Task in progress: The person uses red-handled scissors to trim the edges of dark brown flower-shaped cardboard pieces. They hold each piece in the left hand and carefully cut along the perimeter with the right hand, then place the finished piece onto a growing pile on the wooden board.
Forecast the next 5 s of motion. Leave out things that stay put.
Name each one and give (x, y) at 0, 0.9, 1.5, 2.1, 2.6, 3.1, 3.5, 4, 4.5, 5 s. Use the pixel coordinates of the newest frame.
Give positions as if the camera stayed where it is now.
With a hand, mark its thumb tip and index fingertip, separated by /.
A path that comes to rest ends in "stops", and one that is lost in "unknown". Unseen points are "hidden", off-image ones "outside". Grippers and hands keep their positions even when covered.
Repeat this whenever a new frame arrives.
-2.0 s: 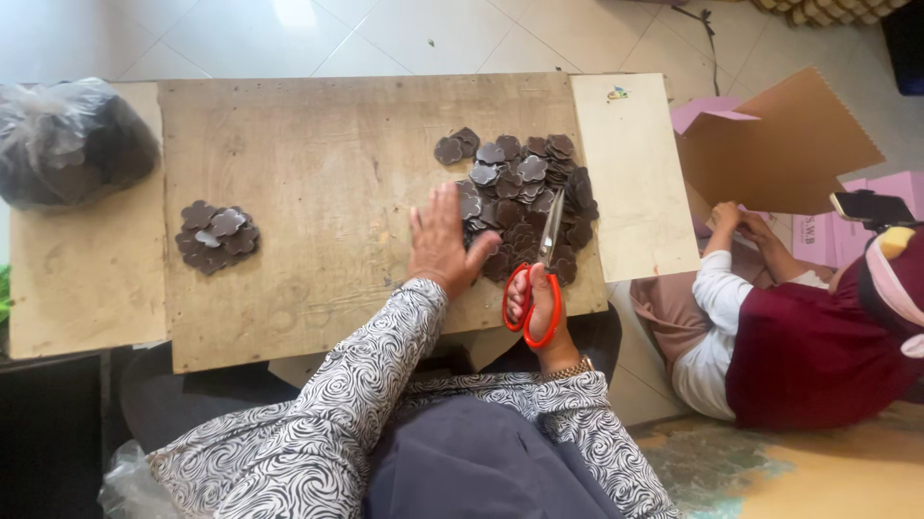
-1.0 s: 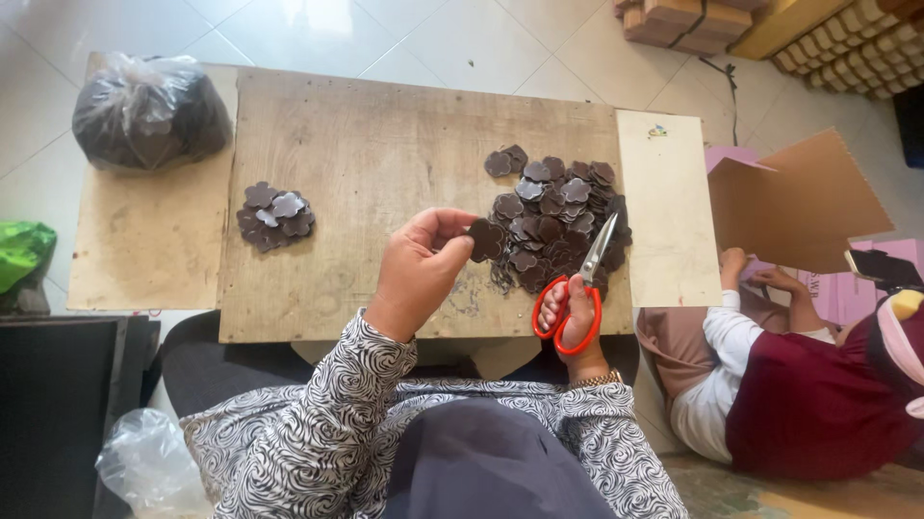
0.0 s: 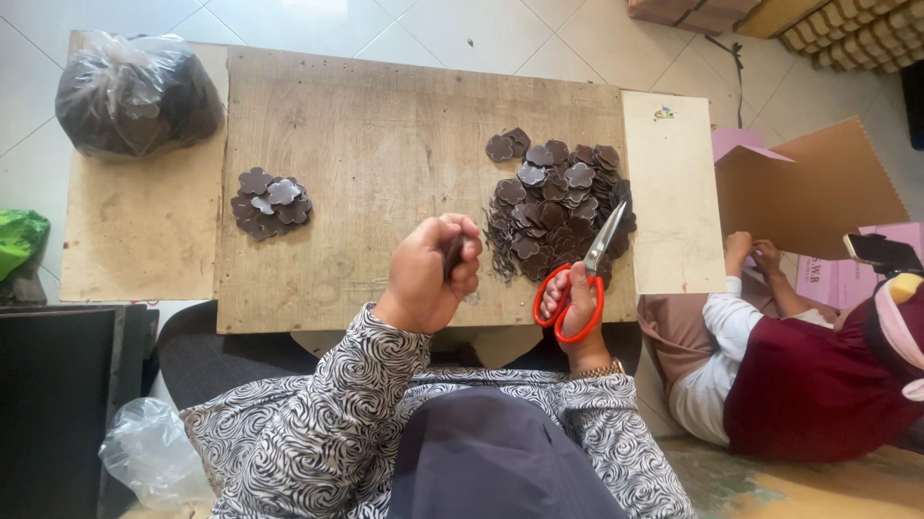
red-handled scissors: (585, 271) (558, 220) (518, 289) (498, 290) (504, 288) (506, 289) (503, 288) stops
dark brown flower-shaped cardboard piece: (453, 254) (474, 240) (470, 218) (472, 218) (477, 228) (478, 235) (477, 231) (478, 232) (473, 230) (464, 229)
left hand: (456, 227)/(476, 230) (466, 247)/(472, 221) (459, 237)/(452, 211) (464, 233)/(451, 211) (475, 243)/(467, 232) (482, 250)/(473, 245) (482, 245)/(468, 247) (485, 245)/(465, 248) (478, 243)/(461, 244) (470, 242)/(454, 242)
right hand: (584, 266)/(563, 288) (490, 252)/(510, 249) (482, 320)/(478, 305) (461, 335)/(466, 302) (475, 324)/(471, 283) (478, 318)/(468, 295) (473, 321)/(468, 290) (479, 300)/(469, 301) (487, 300)/(470, 305) (485, 307)/(474, 312)

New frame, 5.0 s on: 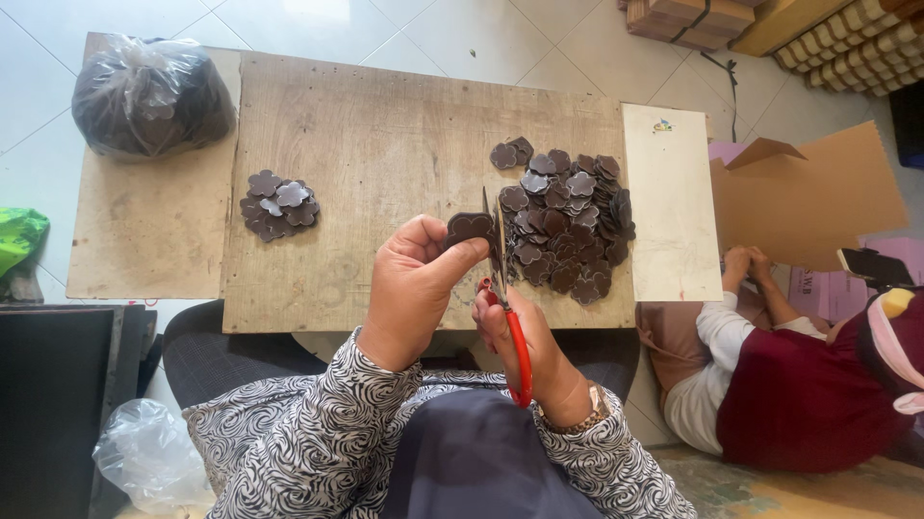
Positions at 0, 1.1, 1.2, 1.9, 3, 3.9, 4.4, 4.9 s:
dark brown flower-shaped cardboard piece: (471, 234) (462, 225) (464, 231) (466, 241) (478, 253) (486, 260) stops
left hand: (476, 246)/(460, 246) (466, 241)/(460, 235) (469, 248)/(462, 243) (472, 258)/(463, 251) (478, 266)/(474, 263) (483, 260)/(489, 261) (486, 263)/(493, 261) (490, 262)/(489, 265)
right hand: (490, 309)/(477, 316) (491, 314)/(486, 325) (490, 320)/(484, 327) (490, 324)/(485, 330) (504, 335)/(472, 323) (512, 333)/(471, 314) (511, 334)/(470, 317) (503, 319)/(478, 316)

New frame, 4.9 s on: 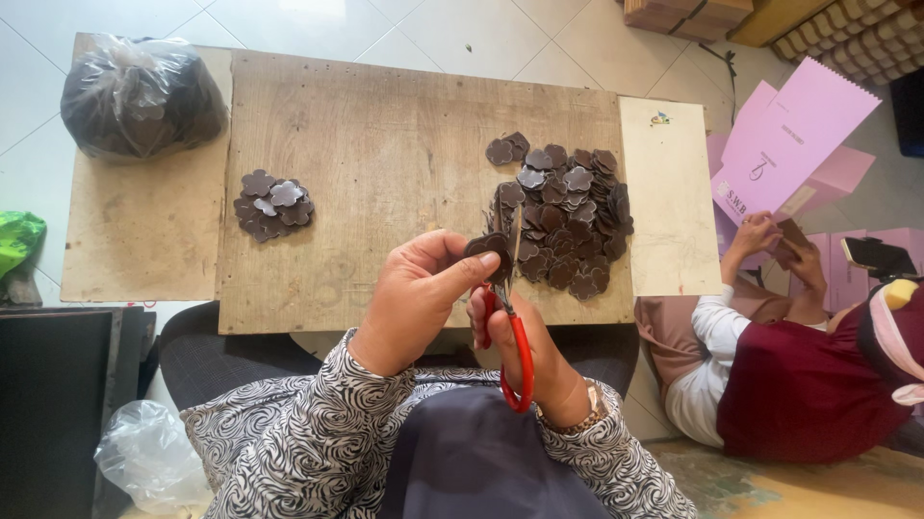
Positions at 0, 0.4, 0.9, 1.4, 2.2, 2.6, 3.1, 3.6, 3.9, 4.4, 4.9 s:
dark brown flower-shaped cardboard piece: (488, 255) (488, 254) (485, 253) (475, 250) (459, 246) (450, 244) (454, 247) (459, 248) (455, 248) (454, 248) (467, 233)
left hand: (486, 260)/(485, 263) (488, 258)/(486, 265) (482, 257)/(484, 258) (471, 252)/(476, 248) (459, 244)/(465, 246) (453, 243)/(457, 244) (464, 249)/(464, 252) (466, 250)/(466, 253) (464, 250)/(463, 254) (459, 250)/(458, 253) (471, 240)/(479, 235)
right hand: (500, 316)/(475, 314) (495, 312)/(474, 313) (496, 310)/(479, 320) (494, 317)/(480, 323) (487, 313)/(485, 326) (482, 315)/(484, 326) (490, 322)/(480, 330) (489, 318)/(482, 330) (490, 316)/(487, 329) (485, 317)/(488, 332) (493, 309)/(482, 319)

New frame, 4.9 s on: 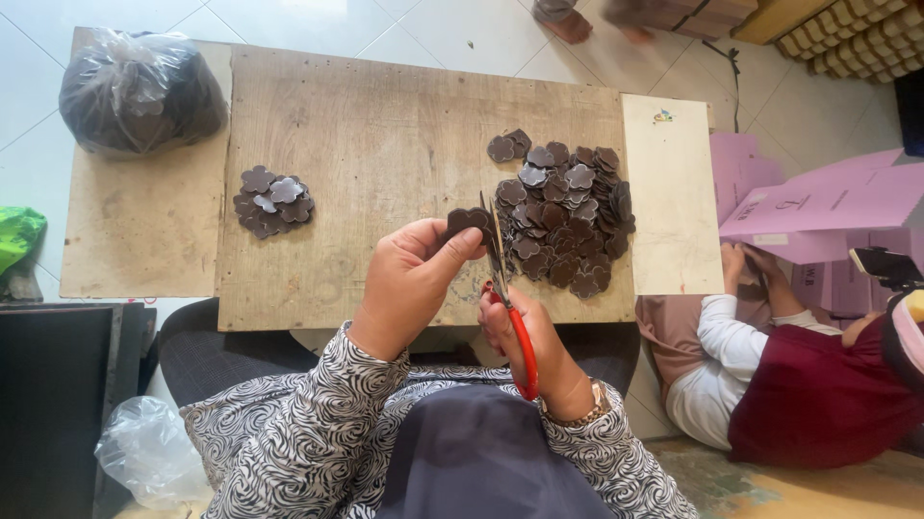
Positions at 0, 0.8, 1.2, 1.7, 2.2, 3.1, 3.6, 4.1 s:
left hand: (472, 237)/(479, 233) (474, 244)/(478, 243) (471, 242)/(471, 248) (469, 246)/(472, 249) (469, 247)/(471, 249) (469, 250)/(469, 255) (470, 249)/(467, 253) (478, 249)/(475, 248)

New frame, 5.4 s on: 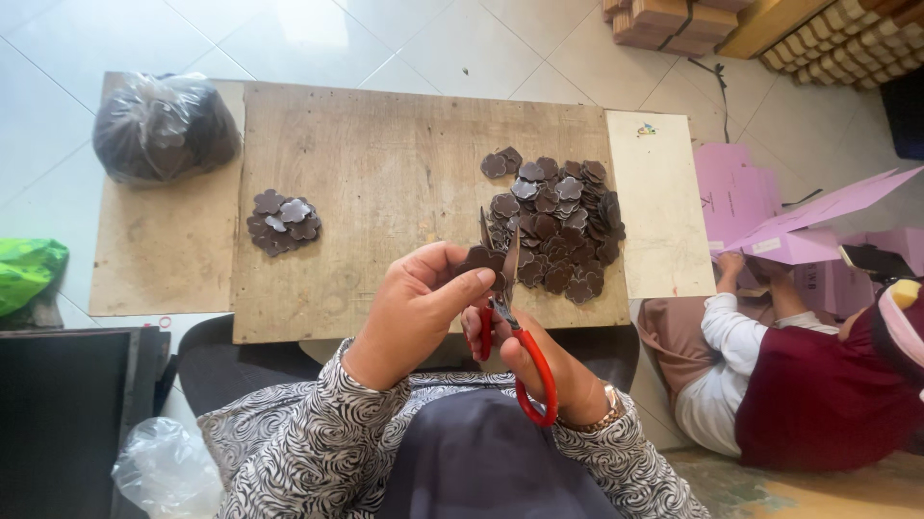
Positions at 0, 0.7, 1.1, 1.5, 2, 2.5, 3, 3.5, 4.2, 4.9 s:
red-handled scissors: (505, 313) (483, 320) (486, 323) (483, 321) (482, 320) (481, 321) (476, 322) (472, 324) stops
dark brown flower-shaped cardboard piece: (481, 265) (460, 277) (462, 280) (463, 275) (459, 274) (455, 278) (441, 281) (435, 282) (427, 281) (413, 276)
left hand: (482, 274)/(485, 271) (464, 288)/(461, 296) (467, 290)/(468, 292) (466, 284)/(464, 288) (464, 284)/(462, 285) (456, 276)/(459, 276) (445, 277)/(449, 272) (439, 277)/(445, 274) (433, 277)/(438, 276) (426, 271)/(429, 272)
right hand: (513, 344)/(468, 327) (488, 357)/(448, 334) (489, 362)/(452, 334) (479, 342)/(453, 342) (477, 338)/(462, 347) (473, 338)/(453, 338) (470, 343)/(464, 353) (470, 359)/(461, 354) (467, 345)/(466, 355) (462, 348)/(467, 355)

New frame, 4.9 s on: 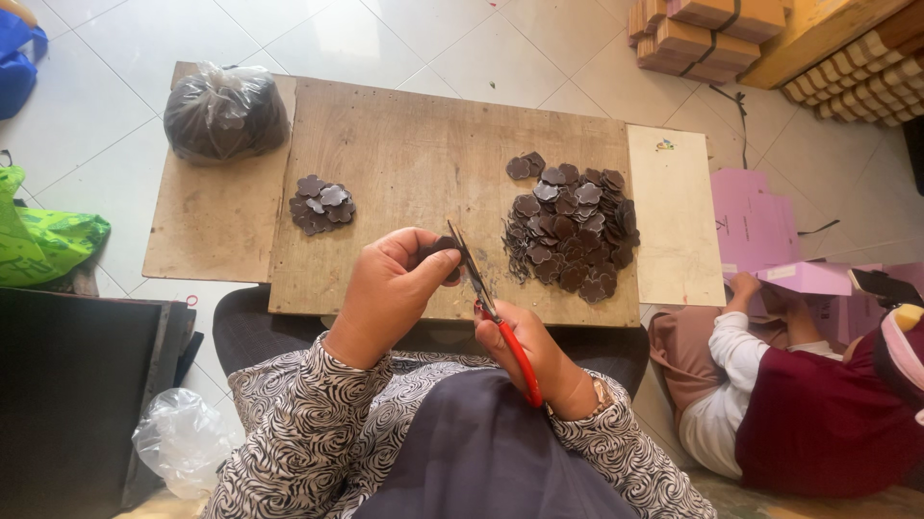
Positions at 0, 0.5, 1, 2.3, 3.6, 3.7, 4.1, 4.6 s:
dark brown flower-shaped cardboard piece: (440, 257) (450, 243) (457, 246) stops
left hand: (452, 252)/(455, 255) (455, 251)/(452, 235) (463, 255)/(454, 243) (463, 262)/(463, 263) stops

